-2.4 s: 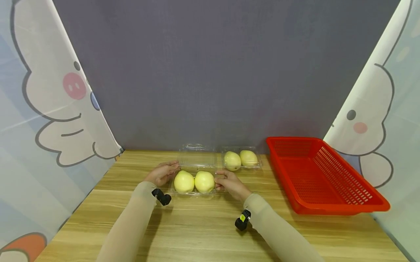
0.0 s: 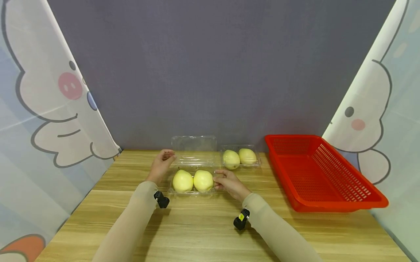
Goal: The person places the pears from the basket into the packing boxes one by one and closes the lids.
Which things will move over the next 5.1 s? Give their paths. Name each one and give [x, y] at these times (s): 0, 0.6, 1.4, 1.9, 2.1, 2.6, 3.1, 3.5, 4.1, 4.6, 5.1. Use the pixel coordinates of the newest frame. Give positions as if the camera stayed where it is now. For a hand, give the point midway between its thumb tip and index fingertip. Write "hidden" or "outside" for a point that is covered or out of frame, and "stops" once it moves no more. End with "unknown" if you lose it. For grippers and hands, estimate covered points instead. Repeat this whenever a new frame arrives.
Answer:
left hand: [172, 156] [171, 160] [169, 170] [169, 172] [168, 173] [169, 173] [169, 173] [169, 173] [167, 177] [166, 182] [167, 188]

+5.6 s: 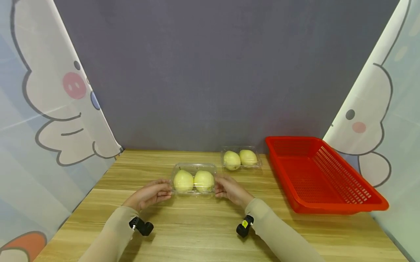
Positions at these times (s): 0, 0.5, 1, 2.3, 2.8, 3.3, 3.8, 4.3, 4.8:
left hand: [167, 189] [167, 188] [167, 188] [167, 189] [167, 188] [167, 189] [168, 185] [178, 182] [179, 184]
right hand: [214, 184] [214, 193] [211, 197] stops

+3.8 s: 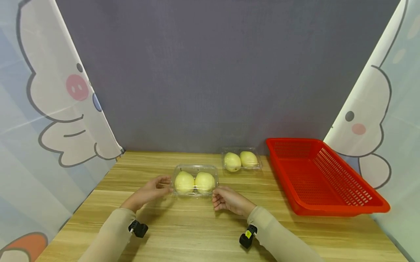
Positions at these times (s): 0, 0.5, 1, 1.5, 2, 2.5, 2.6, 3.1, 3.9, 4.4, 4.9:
clear plastic clamshell box with two pears: [195, 181] [195, 181] [196, 181] [195, 181] [196, 181] [196, 181] [196, 181] [196, 179] [198, 169] [199, 165] [200, 161]
left hand: [169, 186] [179, 183] [180, 185] [180, 185] [180, 185] [180, 185] [180, 185] [181, 183] [184, 172] [185, 167] [187, 162]
right hand: [212, 199] [212, 199] [211, 199] [215, 188] [207, 187] [202, 188] [203, 188] [203, 186] [205, 175] [205, 169] [206, 164]

